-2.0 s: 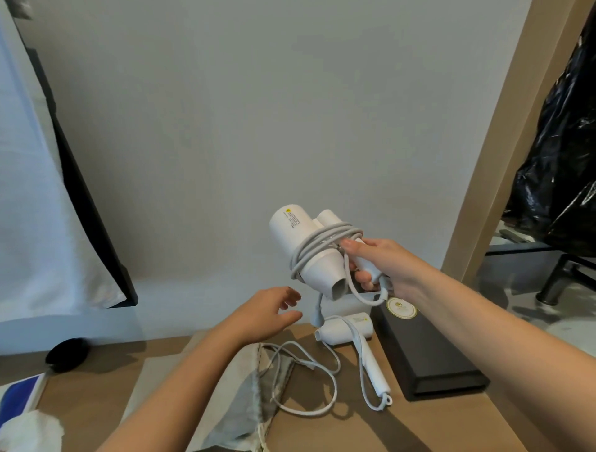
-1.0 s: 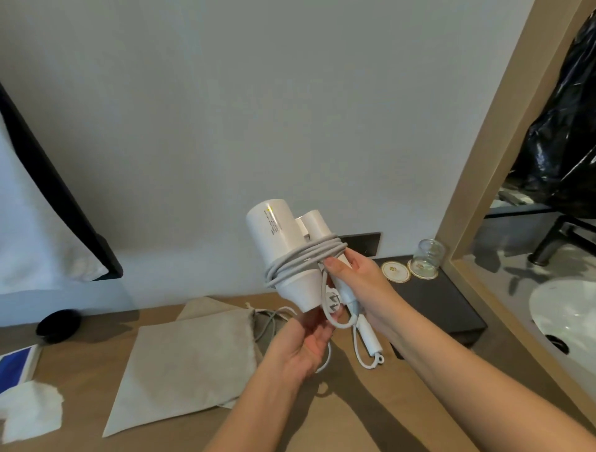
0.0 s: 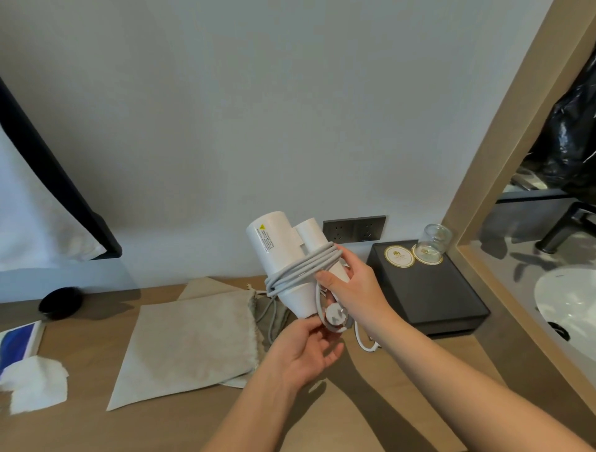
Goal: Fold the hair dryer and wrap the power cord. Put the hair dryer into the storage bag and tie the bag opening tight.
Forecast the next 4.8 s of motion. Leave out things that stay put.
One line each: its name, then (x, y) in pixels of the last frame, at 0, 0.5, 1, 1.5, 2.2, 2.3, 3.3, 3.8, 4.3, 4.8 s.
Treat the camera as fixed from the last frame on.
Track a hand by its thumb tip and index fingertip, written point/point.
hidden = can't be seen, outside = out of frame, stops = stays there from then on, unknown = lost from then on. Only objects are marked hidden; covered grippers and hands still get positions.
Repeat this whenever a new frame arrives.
white folded hair dryer: (292, 266) (290, 280) (306, 268) (325, 308) (328, 323) (328, 324) (342, 323) (338, 321) stops
beige drawstring storage bag: (188, 345) (188, 345) (188, 345) (188, 345) (188, 345) (188, 345) (188, 345) (185, 343) (236, 333) (237, 300)
left hand: (335, 318)/(338, 313) (340, 325)/(345, 329) (315, 337)/(333, 333) (317, 375)/(317, 382) (313, 390)/(315, 383) (313, 388)/(315, 380) (308, 361)/(299, 369) (234, 353)/(235, 353) (236, 306)/(238, 308) (197, 258)/(195, 262)
right hand: (315, 270)/(321, 246) (309, 281)/(318, 252) (325, 268)/(331, 249) (334, 313)/(344, 305) (336, 335)/(345, 327) (336, 334)/(345, 325) (356, 365)/(358, 349) (357, 349)/(364, 334) (281, 305)/(286, 282) (301, 253)/(300, 261)

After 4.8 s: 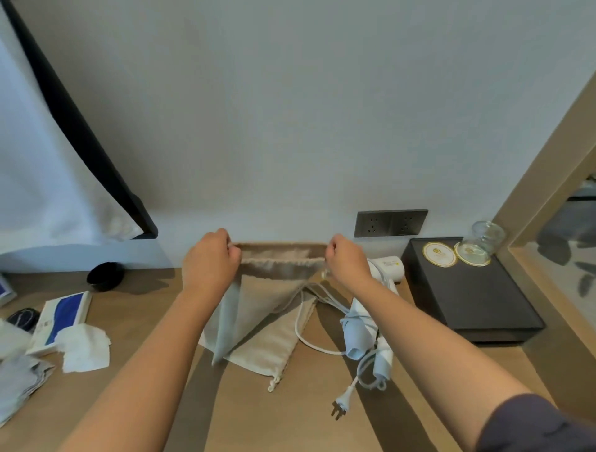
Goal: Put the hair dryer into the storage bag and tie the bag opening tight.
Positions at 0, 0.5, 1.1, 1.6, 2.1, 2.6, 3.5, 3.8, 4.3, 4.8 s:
white folded hair dryer: (363, 326) (363, 326) (363, 326) (381, 319) (409, 318) (422, 346) (373, 333) (347, 329) (323, 330) (312, 338)
beige drawstring storage bag: (265, 289) (289, 298) (312, 304) (313, 307) (315, 299) (303, 289) (318, 279) (302, 286) (293, 283) (291, 292)
left hand: (228, 244)/(226, 249) (261, 286)/(269, 280) (296, 308)/(289, 323) (303, 322)/(294, 315) (308, 299)/(303, 305) (321, 287)/(320, 299) (341, 296)/(344, 299) (332, 298)/(337, 300) (318, 296)/(324, 298) (305, 309)/(313, 314)
right hand: (333, 245)/(332, 253) (345, 273)/(343, 265) (377, 312)/(379, 312) (375, 356)/(390, 344) (410, 336)/(409, 338) (418, 355)/(417, 360) (367, 347)/(364, 347) (337, 332)/(333, 329) (322, 327)/(322, 322) (312, 330)/(309, 324)

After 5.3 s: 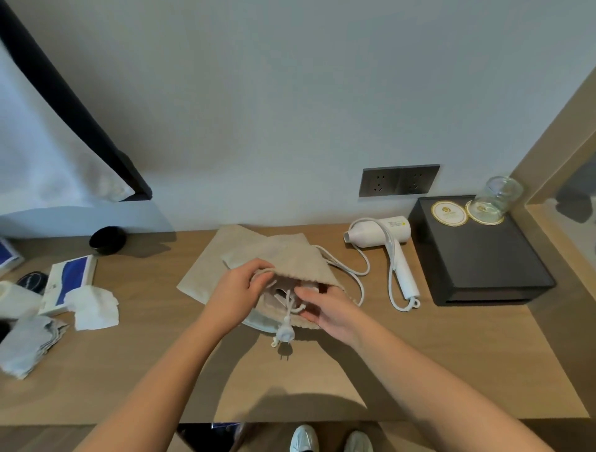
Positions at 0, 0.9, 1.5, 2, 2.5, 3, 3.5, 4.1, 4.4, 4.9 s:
white folded hair dryer: (284, 296) (288, 246) hidden hidden hidden hidden hidden hidden hidden hidden
beige drawstring storage bag: (284, 266) (278, 264) (303, 283) (304, 287) (308, 293) (305, 284) (307, 294) (305, 299) (304, 303) (304, 304)
left hand: (271, 272)/(276, 272) (240, 194)/(229, 216) (253, 222)/(243, 237) (247, 218)/(240, 225) (254, 229)/(232, 250) (226, 220)/(227, 235) (221, 215)/(220, 238) (269, 242)/(260, 253) (282, 244)/(255, 275) (281, 245)/(263, 276)
right hand: (294, 294)/(292, 286) (331, 202)/(339, 218) (350, 207)/(363, 220) (383, 206)/(385, 219) (376, 218)/(408, 241) (397, 203)/(400, 223) (377, 207)/(379, 234) (343, 243)/(376, 265) (338, 252)/(359, 273) (328, 239)/(353, 263)

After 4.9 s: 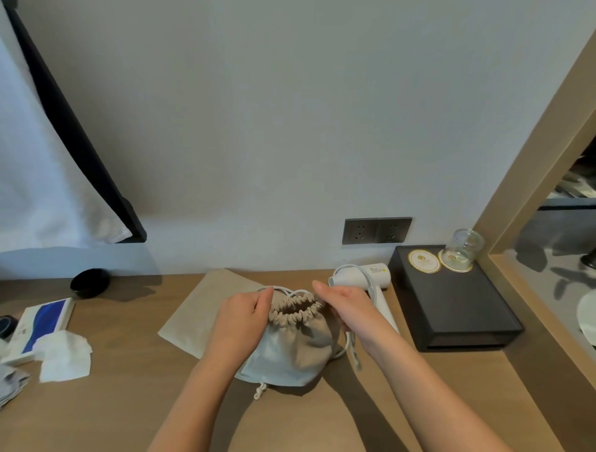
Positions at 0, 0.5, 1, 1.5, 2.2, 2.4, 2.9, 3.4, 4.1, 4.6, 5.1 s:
beige drawstring storage bag: (291, 345) (292, 339) (298, 340) (299, 341) (304, 340) (303, 340) (313, 350) (311, 365) (306, 375) (306, 383) (300, 378)
left hand: (270, 286)/(252, 316) (252, 278)/(238, 310) (280, 281)/(272, 307) (290, 285)/(275, 310) (283, 279)/(270, 305) (282, 273)/(266, 299) (297, 284)/(283, 313) (292, 292)/(284, 327) (311, 273)/(301, 291) (314, 268)/(315, 264) (306, 310)/(313, 306)
right hand: (314, 281)/(337, 303) (338, 276)/(344, 287) (330, 266)/(350, 289) (332, 278)/(336, 305) (319, 276)/(339, 293) (325, 274)/(348, 292) (333, 288)/(347, 301) (345, 291)/(344, 311) (309, 299)/(304, 318) (307, 305)/(299, 328) (308, 301)/(307, 331)

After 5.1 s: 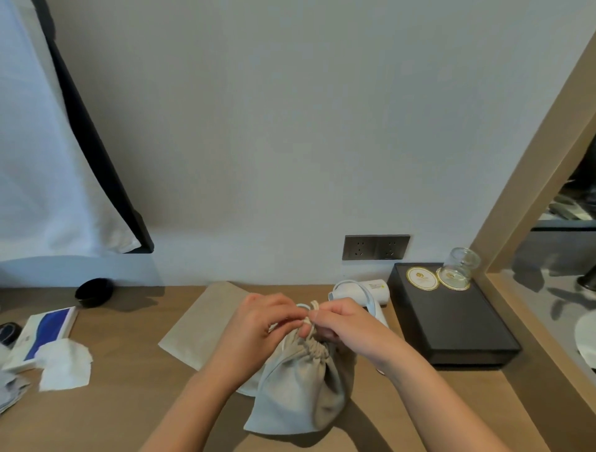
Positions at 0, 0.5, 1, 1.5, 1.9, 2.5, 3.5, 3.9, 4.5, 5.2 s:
beige drawstring storage bag: (298, 387) (303, 387) (304, 386) (311, 384) (310, 389) (302, 395) (309, 392) (309, 395) (317, 401) (308, 406)
left hand: (305, 321)/(312, 317) (314, 326)/(316, 318) (304, 319)/(305, 321) (312, 327)/(319, 320) (322, 332)/(327, 326) (321, 314)/(333, 326) (303, 322)/(308, 330) (300, 319)/(307, 328) (316, 326)/(311, 342) (325, 338)/(323, 340)
right hand: (307, 312)/(306, 341) (315, 314)/(312, 340) (317, 311)/(314, 338) (327, 312)/(314, 323) (330, 327)/(324, 323) (333, 322)/(334, 325) (350, 337)/(347, 338) (344, 327)/(343, 339) (350, 316)/(342, 340) (331, 348)/(342, 377)

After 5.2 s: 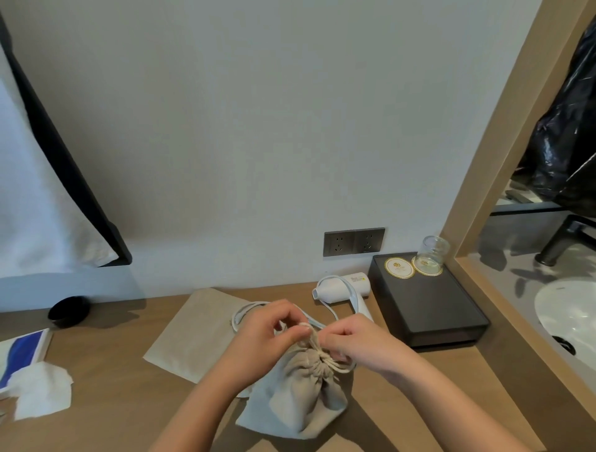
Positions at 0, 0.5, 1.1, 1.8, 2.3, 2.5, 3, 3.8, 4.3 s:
beige drawstring storage bag: (298, 393) (298, 397) (298, 406) (300, 412) (309, 402) (314, 398) (314, 398) (311, 401) (311, 406)
left hand: (310, 327)/(308, 330) (313, 322)/(314, 326) (306, 343)/(294, 362) (328, 341)/(329, 341) (330, 330)/(329, 336) (326, 332)/(330, 330) (329, 336)/(328, 337) stops
right hand: (317, 338)/(328, 362) (317, 328)/(340, 351) (321, 326)/(311, 336) (329, 350)/(328, 347) (333, 336)/(333, 332) (340, 332)/(337, 331) (342, 332)/(344, 336) (338, 339)/(338, 341) (339, 345)/(340, 350)

